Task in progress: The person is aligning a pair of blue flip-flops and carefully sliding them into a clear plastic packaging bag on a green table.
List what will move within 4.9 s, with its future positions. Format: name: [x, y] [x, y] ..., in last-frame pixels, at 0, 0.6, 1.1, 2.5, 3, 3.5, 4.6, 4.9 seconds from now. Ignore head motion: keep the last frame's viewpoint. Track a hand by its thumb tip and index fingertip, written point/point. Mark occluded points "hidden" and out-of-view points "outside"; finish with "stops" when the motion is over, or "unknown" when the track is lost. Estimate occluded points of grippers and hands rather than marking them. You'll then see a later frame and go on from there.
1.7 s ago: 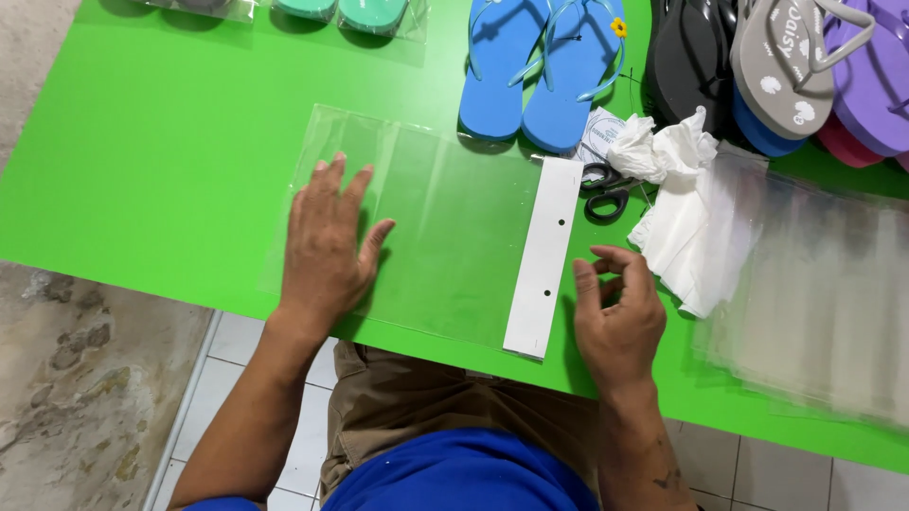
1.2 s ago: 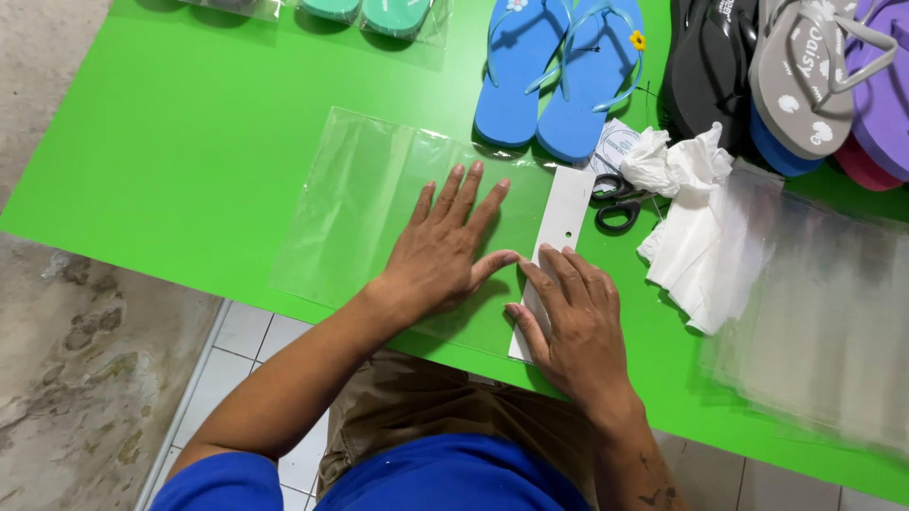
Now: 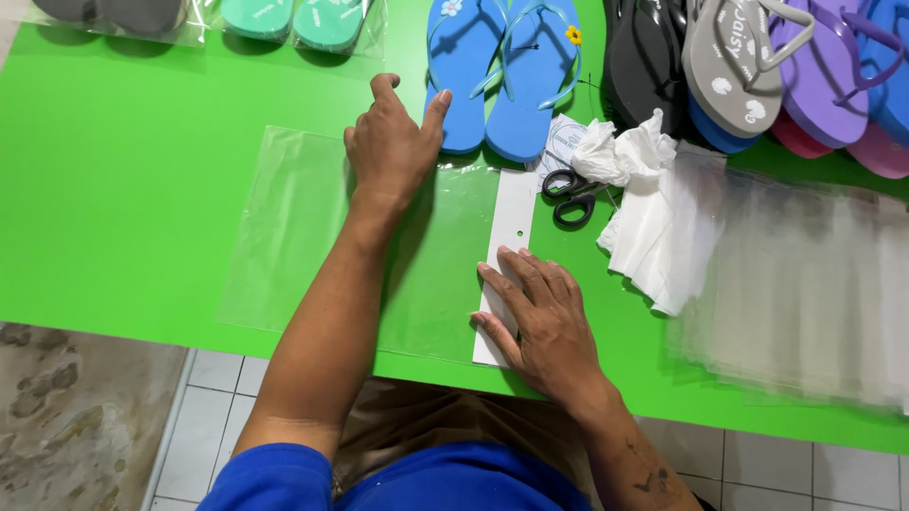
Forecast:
blue flip-flop with white flower: [463, 64] [462, 50] [453, 45] [510, 23] [508, 30] [507, 30] [481, 21] [514, 24]
blue flip-flop with yellow flower: [533, 72] [531, 59] [524, 56] [653, 40] [625, 39] [622, 44] [589, 41] [626, 72]
left hand: [445, 93]/[396, 84] [457, 118]/[404, 86] [461, 114]/[458, 122] [527, 165]/[502, 139] [521, 167]/[499, 140] [521, 171]/[497, 144] [522, 155]/[497, 134] [524, 182]/[509, 145]
right hand: [478, 318]/[483, 268] [502, 157]/[533, 111] [518, 132]/[514, 127] [614, 96]/[578, 136] [570, 102]/[567, 143] [584, 111]/[580, 129] [576, 119]/[558, 135] [730, 102]/[642, 57]

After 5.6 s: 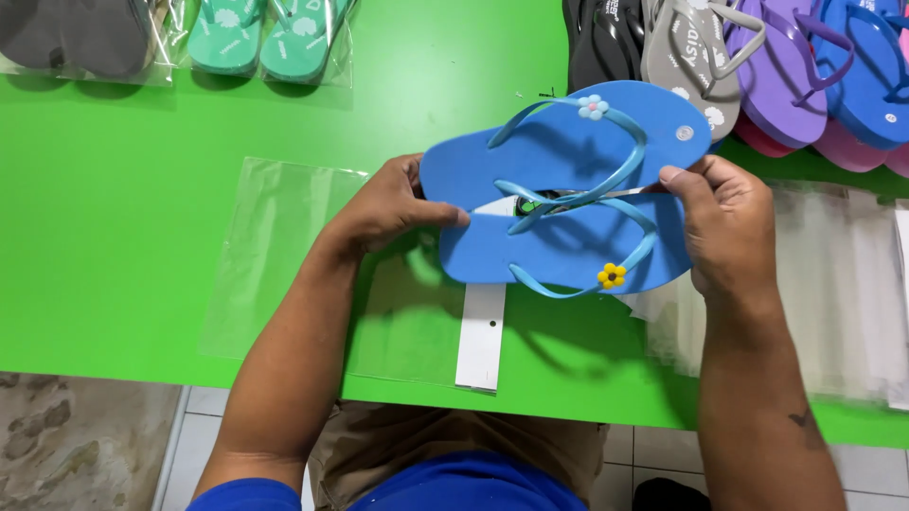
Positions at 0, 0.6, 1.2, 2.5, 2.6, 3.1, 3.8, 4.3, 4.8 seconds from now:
blue flip-flop with white flower: [568, 146] [551, 136] [547, 136] [559, 140] [555, 137] [559, 133] [575, 140] [605, 129] [616, 122]
blue flip-flop with yellow flower: [571, 247] [544, 231] [541, 229] [540, 233] [538, 230] [545, 223] [557, 232] [569, 217] [578, 211]
left hand: [464, 221]/[467, 182] [455, 131]/[454, 149] [451, 131]/[447, 147] [454, 136]/[448, 145] [453, 131]/[447, 142] [451, 133]/[443, 148] [463, 139]/[451, 156] [492, 286]/[470, 266] [481, 286]/[470, 268]
right hand: [669, 170]/[663, 179] [630, 183]/[631, 178] [648, 171]/[635, 178] [673, 165]/[679, 135] [670, 166]/[671, 140] [669, 168]/[641, 182] [678, 161]/[661, 168] [701, 160]/[685, 161] [714, 167]/[693, 159]

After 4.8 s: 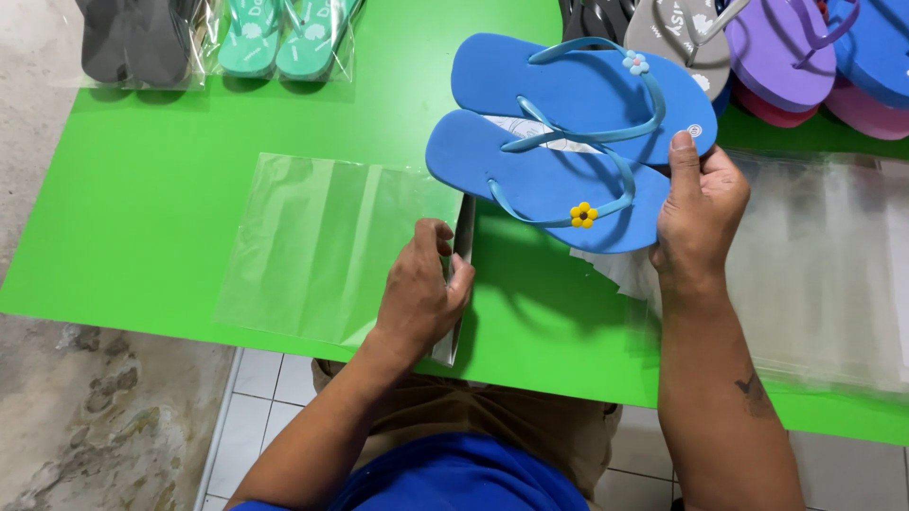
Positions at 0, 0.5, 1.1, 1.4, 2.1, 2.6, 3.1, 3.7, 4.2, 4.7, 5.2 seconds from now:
blue flip-flop with white flower: [585, 95] [585, 187] [584, 215] [583, 204] [475, 226] [461, 225] [461, 212] [444, 221] [444, 218] [422, 216] [405, 212]
blue flip-flop with yellow flower: [554, 186] [595, 285] [588, 308] [580, 307] [477, 316] [464, 316] [449, 302] [437, 298] [436, 297] [405, 288] [389, 290]
clear plastic bag with white header: [351, 255] [348, 254] [351, 252] [368, 253] [361, 245] [361, 229] [357, 219] [346, 221] [361, 220] [355, 233] [384, 256]
left hand: [460, 260]/[447, 241] [455, 261]/[434, 237] [434, 262]/[435, 229] [454, 265]/[452, 233] [455, 251]/[453, 206] [436, 302]/[420, 251] [415, 330]/[409, 292] [409, 331]/[403, 297] [413, 339]/[422, 307] [427, 298]/[434, 253] [465, 327]/[483, 286]
right hand: [683, 133]/[668, 128] [689, 194]/[672, 192] [680, 214]/[678, 219] [678, 206]/[680, 220] [541, 258]/[541, 261] [529, 262]/[529, 268] [541, 267]/[532, 259] [524, 270]/[505, 298] [508, 284]/[504, 278] [479, 305]/[476, 293] [496, 288]/[485, 283]

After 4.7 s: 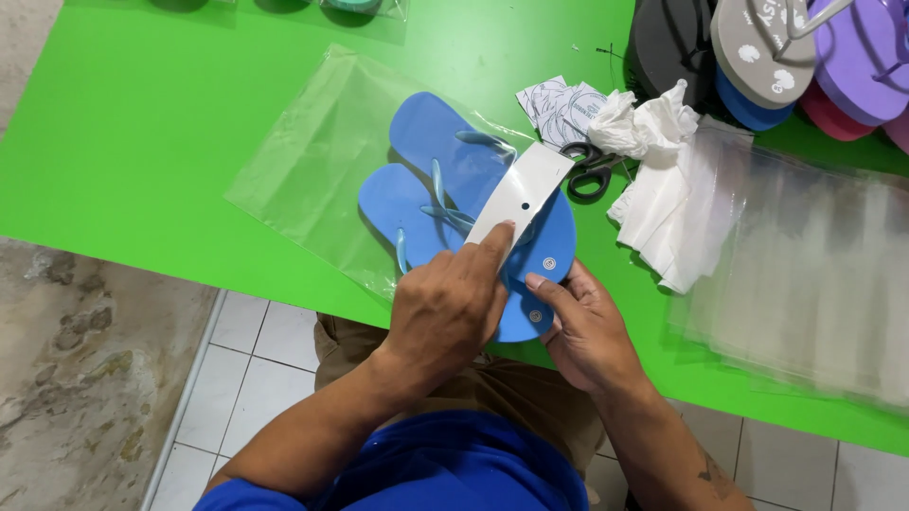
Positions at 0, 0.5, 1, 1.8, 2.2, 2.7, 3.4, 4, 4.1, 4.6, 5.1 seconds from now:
blue flip-flop with white flower: [480, 177] [447, 172] [419, 166] [407, 158] [412, 163] [416, 155] [413, 150] stops
blue flip-flop with yellow flower: [452, 253] [421, 252] [417, 248] [418, 237] [400, 241] [399, 234] [394, 233] [397, 239] [395, 239] [401, 235] [404, 237]
clear plastic bag with white header: [398, 187] [423, 217] [423, 217] [443, 212] [437, 215] [440, 209] [436, 204] stops
left hand: [489, 266]/[508, 219] [536, 300]/[562, 259] [594, 327]/[583, 260] [275, 189]/[287, 164] [256, 190]/[272, 160] [270, 184]/[267, 163] [294, 183]/[280, 163] [316, 189]/[302, 168] [315, 189]/[301, 168] [315, 188]/[309, 156] [322, 191]/[322, 161]
right hand: [530, 279]/[526, 266] [534, 264]/[522, 257] [525, 185]/[513, 184] [489, 211]/[483, 201] [506, 253]/[491, 192] [482, 222]/[492, 207] [496, 243]/[504, 202] [484, 231]/[480, 208] [481, 230]/[474, 209] [485, 204]/[505, 197] [483, 178]/[510, 186]

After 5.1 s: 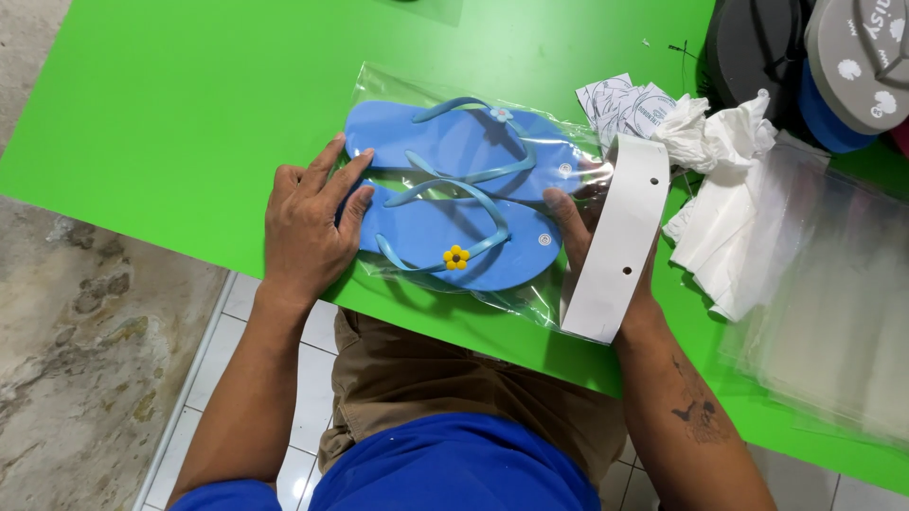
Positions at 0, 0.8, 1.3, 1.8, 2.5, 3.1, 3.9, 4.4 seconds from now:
left hand: [369, 186]/[371, 153] [384, 197]/[371, 152] [384, 198]/[373, 153] [385, 198]/[374, 153] [386, 199]/[375, 154] [383, 199]/[374, 154] [310, 174]/[302, 136] [339, 178]/[329, 134]
right hand: [543, 185]/[568, 194] [580, 211]/[586, 173] [556, 163]/[556, 153] [586, 208]/[574, 241] [514, 240]/[543, 237] [517, 251]/[544, 181] [517, 268]/[590, 172] [539, 253]/[586, 181]

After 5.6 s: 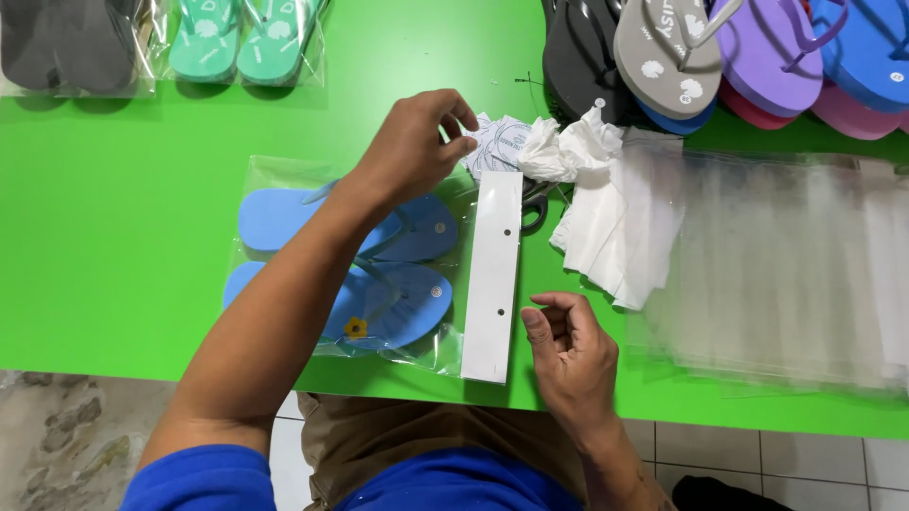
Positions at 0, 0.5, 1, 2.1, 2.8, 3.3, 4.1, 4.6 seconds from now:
small paper label with round logo: hidden hidden hidden [505, 107] [589, 245] [570, 308] [541, 307] [532, 279]
left hand: [474, 142]/[473, 133] [496, 128]/[496, 118] [501, 131]/[492, 125] [500, 100]/[492, 106] [571, 239]/[561, 231] [542, 308]/[545, 296] [510, 291]/[506, 276] [238, 273]/[209, 255]
right hand: [526, 315]/[535, 306] [530, 313]/[534, 305] [530, 312]/[534, 304] [527, 313]/[533, 304] [569, 300]/[562, 284] [590, 305]/[580, 318] [562, 308]/[558, 321] [544, 278]/[540, 296]

